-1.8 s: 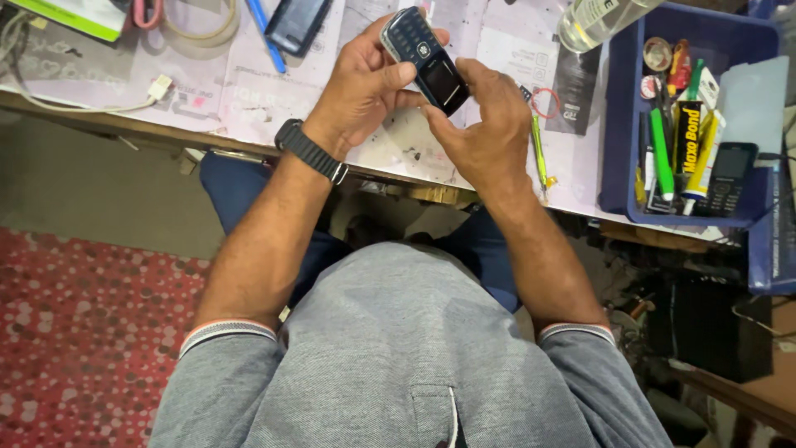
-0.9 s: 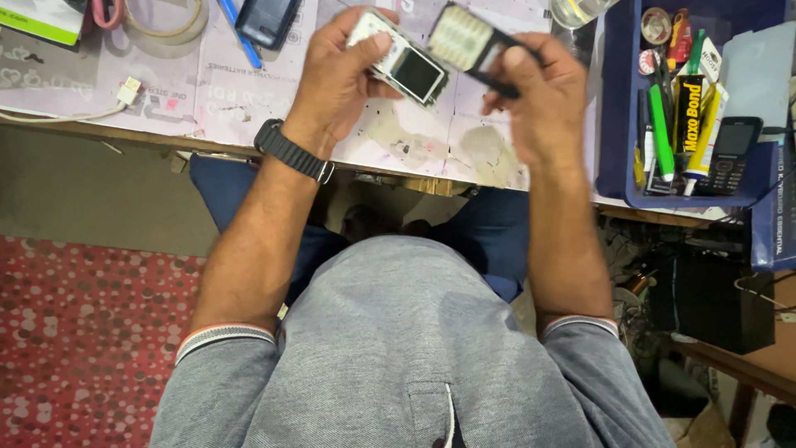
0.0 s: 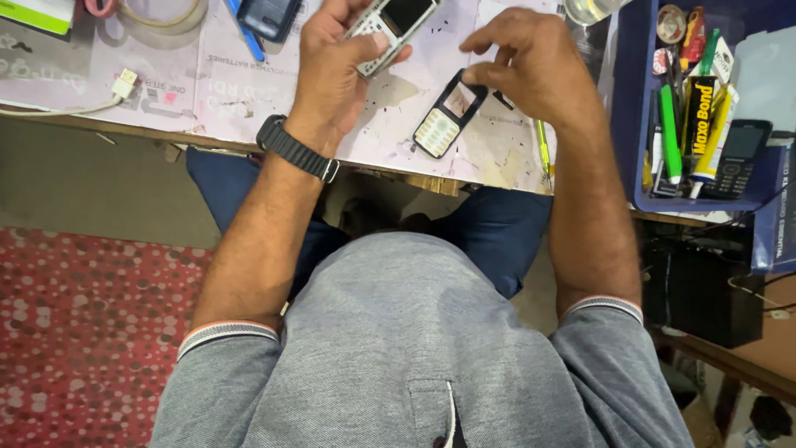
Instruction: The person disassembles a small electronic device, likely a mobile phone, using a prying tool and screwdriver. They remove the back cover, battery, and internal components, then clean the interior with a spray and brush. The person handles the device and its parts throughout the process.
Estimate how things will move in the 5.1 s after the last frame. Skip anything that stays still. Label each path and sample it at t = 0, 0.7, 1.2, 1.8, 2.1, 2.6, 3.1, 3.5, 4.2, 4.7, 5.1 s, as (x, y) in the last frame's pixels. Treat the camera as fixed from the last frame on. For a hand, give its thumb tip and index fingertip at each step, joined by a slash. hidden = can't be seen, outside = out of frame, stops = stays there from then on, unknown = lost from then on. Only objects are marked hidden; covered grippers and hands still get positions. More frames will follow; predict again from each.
opened phone body with screen: (392, 25) (400, 17) (406, 23) (407, 29) (415, 55) (428, 66) stops
left hand: (382, 35)/outside (394, 43)/(413, 12) (399, 52)/(418, 4) (373, 69)/(418, 18) (388, 84)/(434, 32) (400, 98)/(448, 38) (401, 104)/(451, 45) stops
right hand: (465, 75)/(467, 43) (407, 35)/outside (408, 40)/outside (425, 36)/outside (443, 29)/outside (453, 37)/outside (458, 43)/(479, 8) (458, 42)/(474, 13) stops

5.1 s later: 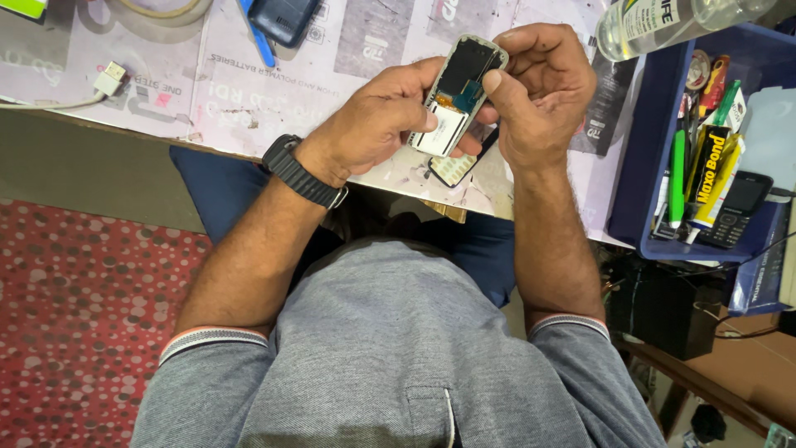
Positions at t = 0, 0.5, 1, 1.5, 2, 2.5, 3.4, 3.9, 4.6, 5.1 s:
opened phone body with screen: (459, 96) (458, 96) (457, 96) (455, 94) (454, 93) (454, 93) (451, 91) (448, 89) stops
left hand: (429, 123)/(484, 74) (434, 120)/(483, 71) (434, 121)/(483, 75) (435, 119)/(483, 74) (435, 117)/(481, 74) (435, 115)/(478, 75) (433, 114)/(474, 77) (435, 107)/(474, 75) (434, 106)/(469, 81) (437, 89)/(463, 85)

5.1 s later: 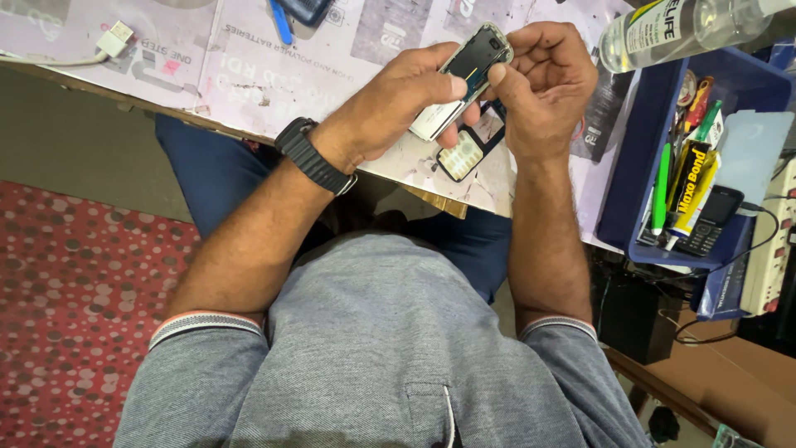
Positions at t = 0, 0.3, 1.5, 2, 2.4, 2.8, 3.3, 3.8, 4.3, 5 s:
opened phone body with screen: (461, 82) (459, 84) (420, 62) (438, 64) (458, 63) (455, 52) (459, 57) (454, 61) stops
clear spray bottle: (677, 27) (677, 27) hidden (625, 58) (648, 43) (675, 26) (633, 244) (619, 207) (591, 162) (616, 230)
left hand: (459, 83)/(483, 83) (448, 59)/(482, 84) (435, 54)/(437, 32) (445, 45)/(458, 24) (454, 55)/(468, 51) (456, 40)/(467, 38) (451, 28)/(472, 43) stops
right hand: (499, 62)/(518, 40) (503, 63)/(516, 42) (653, 125)/(723, 107) (637, 60)/(713, 34) unknown

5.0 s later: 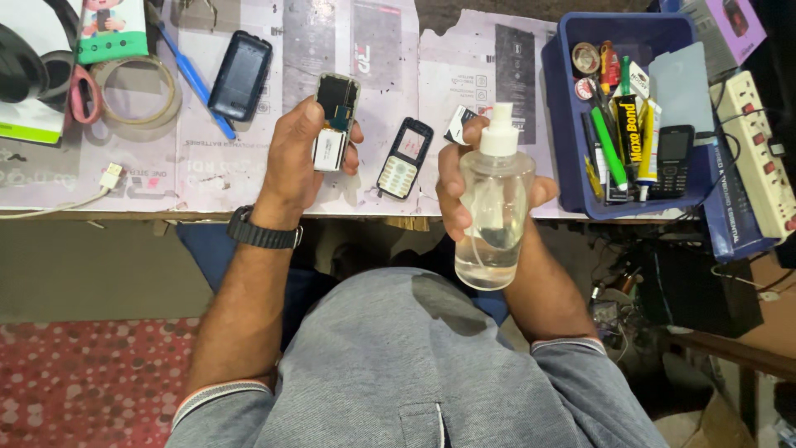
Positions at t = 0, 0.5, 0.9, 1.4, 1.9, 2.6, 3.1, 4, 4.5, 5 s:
opened phone body with screen: (333, 122) (331, 123) (340, 142) (352, 159) (354, 160) (344, 139) (337, 137) (332, 148) (335, 171) (336, 143)
clear spray bottle: (494, 205) (427, 191) (386, 187) (393, 188) (396, 185) (434, 108) (462, 51) stops
blue toothbrush: (194, 80) (194, 80) (194, 80) (194, 80) (194, 80) (194, 80) (194, 80) (194, 80) (226, 88) (284, 102)
left hand: (309, 105)/(348, 107) (292, 104)/(343, 93) (283, 114)/(360, 105) (303, 118)/(380, 122) (308, 118)/(384, 128) (343, 128)/(363, 107) (345, 156)/(348, 96) (348, 165)/(353, 134) (351, 168)/(360, 141) (333, 162)/(350, 113)
right hand: (548, 193)/(472, 135) (424, 210)/(435, 102) (384, 200)/(364, 123) (383, 201)/(367, 136) (385, 196)/(371, 127) unknown

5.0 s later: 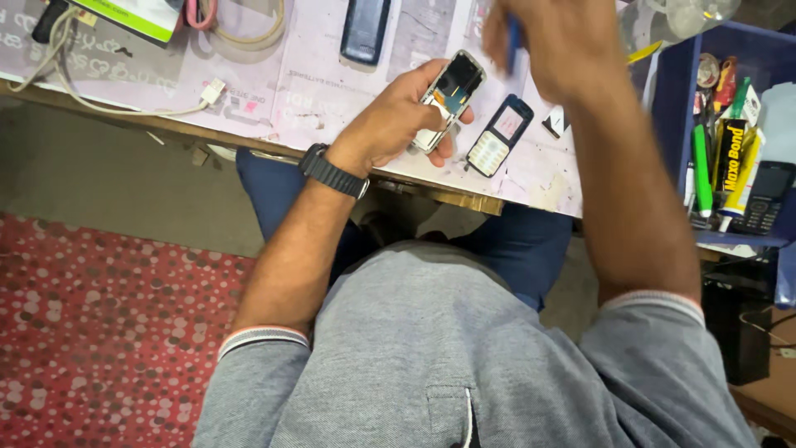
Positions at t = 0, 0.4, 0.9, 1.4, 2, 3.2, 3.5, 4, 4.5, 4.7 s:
blue toothbrush: (512, 40) (507, 92) (464, 93) (467, 97) (471, 103) (467, 101) (479, 101) (481, 97) (488, 95) (480, 91)
left hand: (440, 121)/(467, 73) (436, 121)/(466, 59) (434, 116)/(455, 49) stops
right hand: (501, 21)/(495, 20) (504, 99)/(513, 78) (484, 103)/(467, 67) (478, 112)/(468, 83) (486, 109)/(477, 85) (469, 112)/(465, 84) (472, 120)/(467, 92) stops

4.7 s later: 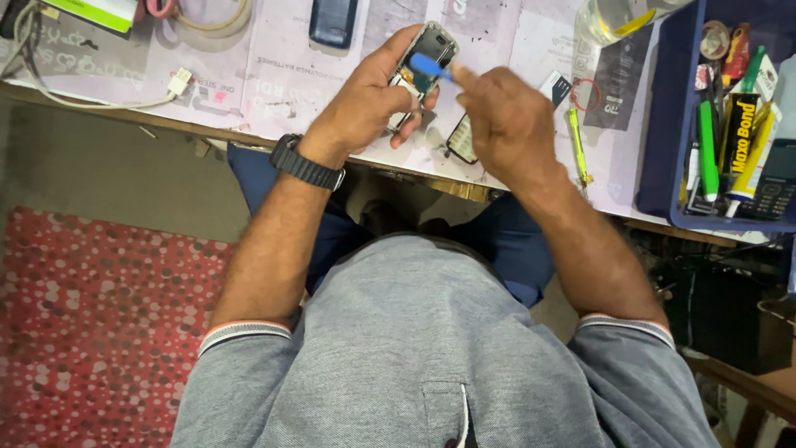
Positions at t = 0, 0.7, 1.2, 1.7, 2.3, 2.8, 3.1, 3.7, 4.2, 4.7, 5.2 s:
blue toothbrush: (448, 76) (450, 64) (448, 76) (434, 82) (440, 95) (437, 94) (430, 85) (428, 86) (455, 57) (433, 84) (426, 78)
right hand: (457, 100)/(450, 73) (455, 92)/(448, 64) (460, 98)/(451, 75) (453, 100)/(446, 73) (454, 113)/(444, 84) (453, 114)/(445, 85) (448, 106)/(440, 78) (447, 105)/(437, 78) (461, 82)/(458, 58) (450, 104)/(443, 78) (444, 101)/(437, 74)

